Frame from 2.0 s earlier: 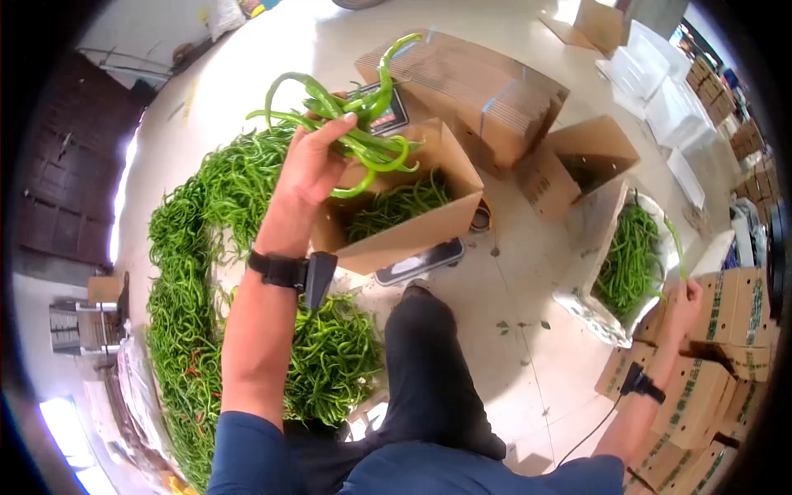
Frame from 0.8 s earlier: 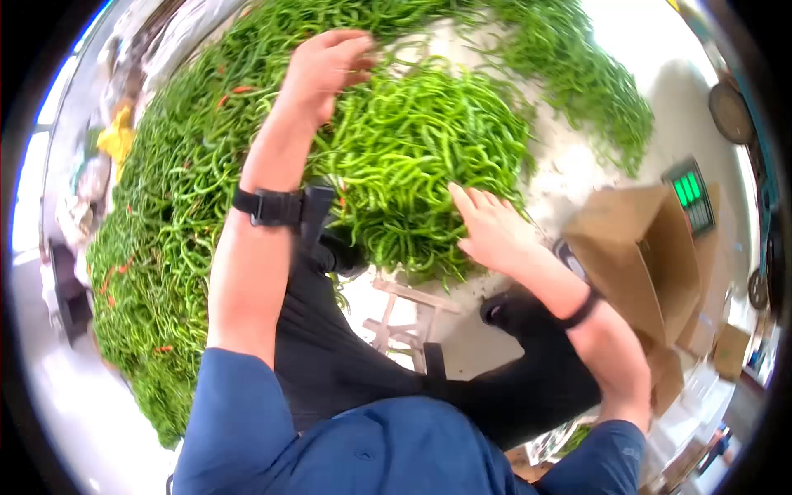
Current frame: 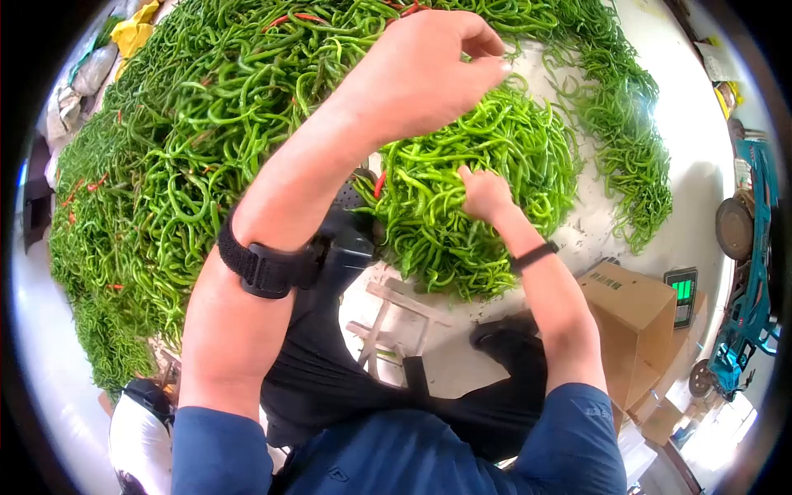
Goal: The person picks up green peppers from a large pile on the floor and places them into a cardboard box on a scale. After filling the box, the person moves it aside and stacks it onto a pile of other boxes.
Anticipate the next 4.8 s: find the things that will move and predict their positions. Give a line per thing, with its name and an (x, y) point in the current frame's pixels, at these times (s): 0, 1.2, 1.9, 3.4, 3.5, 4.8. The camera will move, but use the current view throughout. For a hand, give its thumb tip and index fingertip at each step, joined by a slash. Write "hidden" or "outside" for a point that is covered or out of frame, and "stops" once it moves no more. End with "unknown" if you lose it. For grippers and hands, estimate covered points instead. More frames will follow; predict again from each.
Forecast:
bunch of green peppers: hidden hidden hidden (618, 243) (632, 246) (679, 234)
left hand: (501, 65)/(491, 54) (517, 112)/(511, 91) (508, 120)/(503, 94) (527, 167)/(527, 147) (537, 183)/(538, 165) (635, 217)/(641, 215)
right hand: (473, 198)/(467, 178) (488, 164)/(487, 144) (490, 153)/(487, 139) (626, 260)/(621, 223) (652, 266)/(651, 230) (700, 250)/(695, 233)

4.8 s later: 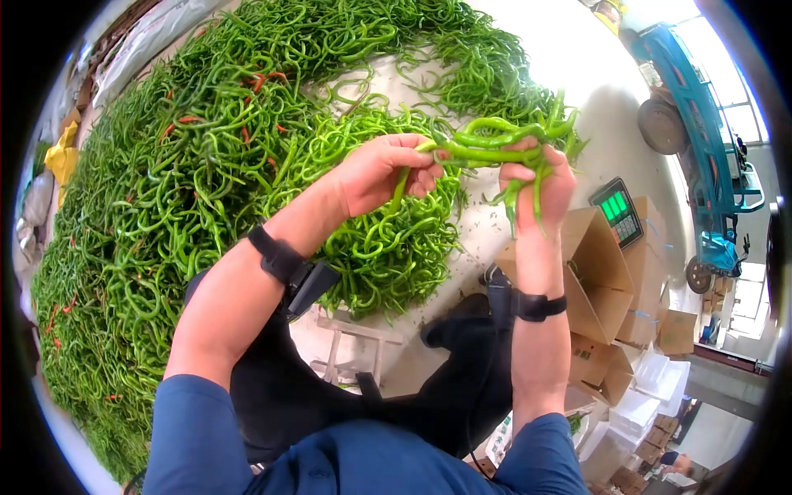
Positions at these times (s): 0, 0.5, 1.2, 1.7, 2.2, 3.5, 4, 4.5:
bunch of green peppers: (501, 146) (535, 190) (436, 221) (434, 207) (438, 212) (429, 154) (485, 204) (493, 231)
left hand: (429, 160)/(442, 154) (390, 141)/(393, 142) (442, 211)/(461, 201) (435, 187)/(457, 195) (455, 210)/(476, 203) (444, 150)/(459, 148) (492, 228)/(494, 207) (487, 265)/(491, 226)
right hand: (548, 145)/(530, 134) (570, 194)/(552, 164) (464, 192)/(449, 174) (470, 182)/(457, 171) (466, 192)/(449, 199) (624, 339)/(628, 330) (624, 419)/(623, 416) (460, 271)/(487, 233)

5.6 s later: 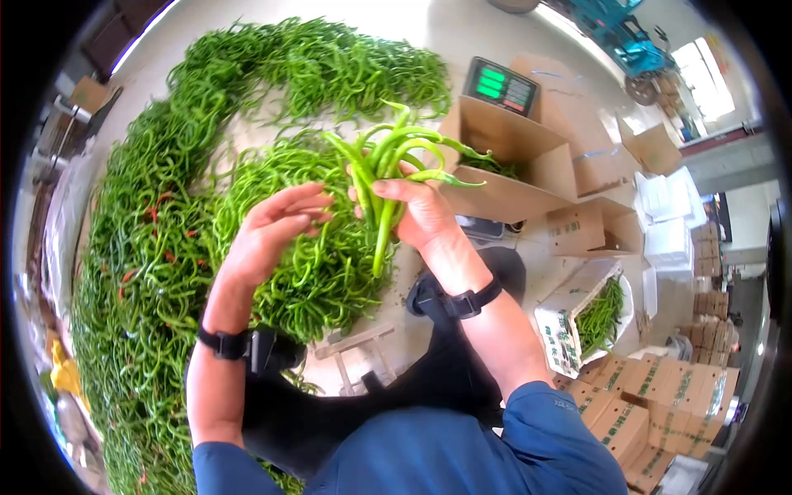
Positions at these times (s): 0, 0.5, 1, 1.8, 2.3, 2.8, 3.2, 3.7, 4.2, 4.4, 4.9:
bunch of green peppers: (387, 167) (539, 114) hidden hidden hidden hidden hidden hidden hidden hidden hidden
small bunch of green peppers: hidden hidden hidden hidden hidden hidden hidden (286, 205) (284, 163) (328, 143) (513, 145)
left hand: (307, 219)/(320, 186) (296, 219)/(301, 202) (183, 199)/(184, 186) (117, 268)/(124, 255) (123, 293)/(130, 279) (141, 292)/(149, 283) (149, 281)/(159, 275) (184, 233)/(191, 223) (205, 216)/(211, 209) (223, 210)/(228, 203) (223, 208)/(228, 199)
right hand: (379, 187)/(364, 157) (542, 132)/(544, 107) (428, 169)/(419, 140) (274, 278)/(252, 243) (305, 279)/(274, 277) (307, 264)/(289, 265) (320, 257)/(303, 257) (287, 216)/(281, 211) (279, 127)/(268, 147) (336, 97)/(315, 114) (529, 131)/(534, 105)

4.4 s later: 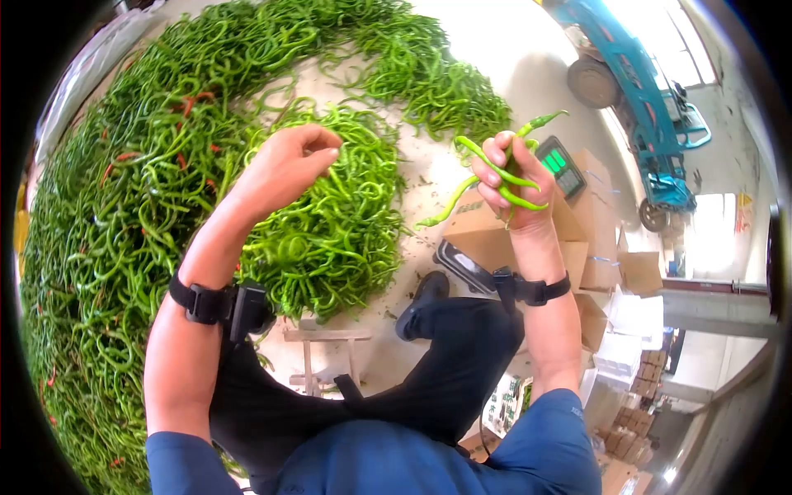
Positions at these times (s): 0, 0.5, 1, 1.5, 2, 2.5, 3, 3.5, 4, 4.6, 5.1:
small bunch of green peppers: (497, 170) (563, 231) hidden hidden hidden hidden hidden hidden hidden hidden hidden
bunch of green peppers: hidden hidden hidden hidden hidden hidden (365, 226) (360, 228) (433, 179) (427, 156) (422, 159)
left hand: (336, 154)/(335, 148) (335, 151)/(334, 143) (310, 150)/(309, 143) (324, 165)/(323, 157) (315, 182)/(319, 175) (317, 184)/(321, 176) (309, 163)/(316, 154) (295, 151)/(304, 142) (294, 167)/(297, 148) (303, 140)/(381, 177) (311, 221)/(366, 176)
right hand: (526, 140)/(507, 141) (582, 227)/(594, 209) (349, 267)/(360, 229) (343, 257)/(345, 229) (353, 259)/(356, 236) (354, 245)/(359, 237) (363, 235)/(367, 224) (361, 226)/(366, 222) (455, 154)/(448, 142) (498, 62)/(467, 66) (480, 104)/(458, 95)

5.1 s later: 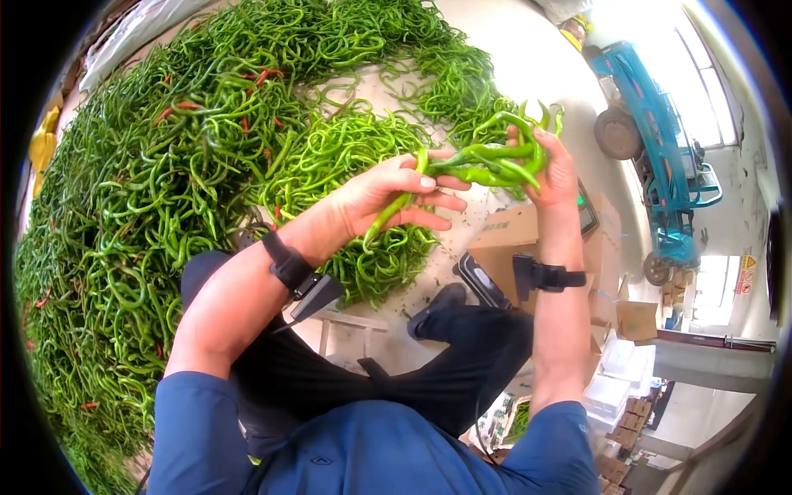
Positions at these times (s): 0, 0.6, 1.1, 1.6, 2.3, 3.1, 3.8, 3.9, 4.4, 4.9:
bunch of green peppers: (497, 158) (517, 204) (520, 206) (505, 209) (534, 223) (500, 204) (568, 247) (571, 252) (635, 245) hidden
single green pepper: hidden hidden hidden hidden hidden (501, 206) (380, 104) (394, 107) (410, 149) (481, 225)
left hand: (432, 174)/(458, 161) (457, 216)/(478, 180) (441, 205)/(462, 180) (435, 188)/(454, 171) (431, 118)/(437, 147) (491, 202)/(494, 188) (391, 96)/(400, 112) (408, 105)/(415, 121) (410, 140)/(419, 145) (480, 237)/(476, 237)
right hand: (538, 131)/(522, 122) (565, 180)/(550, 145) (552, 186)/(544, 160) (537, 183)/(527, 181) (568, 202)/(554, 174) (503, 173)/(494, 172) (596, 248)/(584, 203) (603, 253)/(592, 209) (629, 256)/(643, 241) (568, 261)/(568, 253)

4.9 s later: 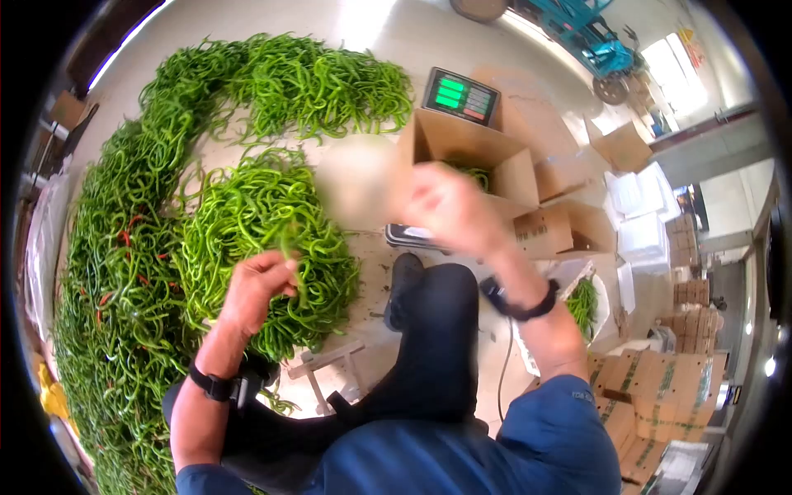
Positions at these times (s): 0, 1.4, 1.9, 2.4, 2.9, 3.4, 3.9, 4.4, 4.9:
wooden folding stool: (332, 374) (332, 374) (332, 374) (356, 389) (394, 393) hidden hidden hidden hidden
left hand: (293, 262)/(299, 259) (321, 348)/(315, 346) (334, 424)/(350, 413) (361, 419)/(380, 414) (405, 417)/(419, 408) (402, 352)/(385, 351) (393, 252)/(386, 247) (371, 267)/(362, 263) (377, 275)/(368, 271)
right hand: (402, 207)/(405, 192) (662, 397)/(661, 397) (594, 312)/(596, 307) (534, 259)/(533, 256) (534, 277)/(534, 273) (621, 344)/(623, 342) (724, 402)/(728, 402) (721, 385)/(729, 390) (728, 384)/(728, 395)

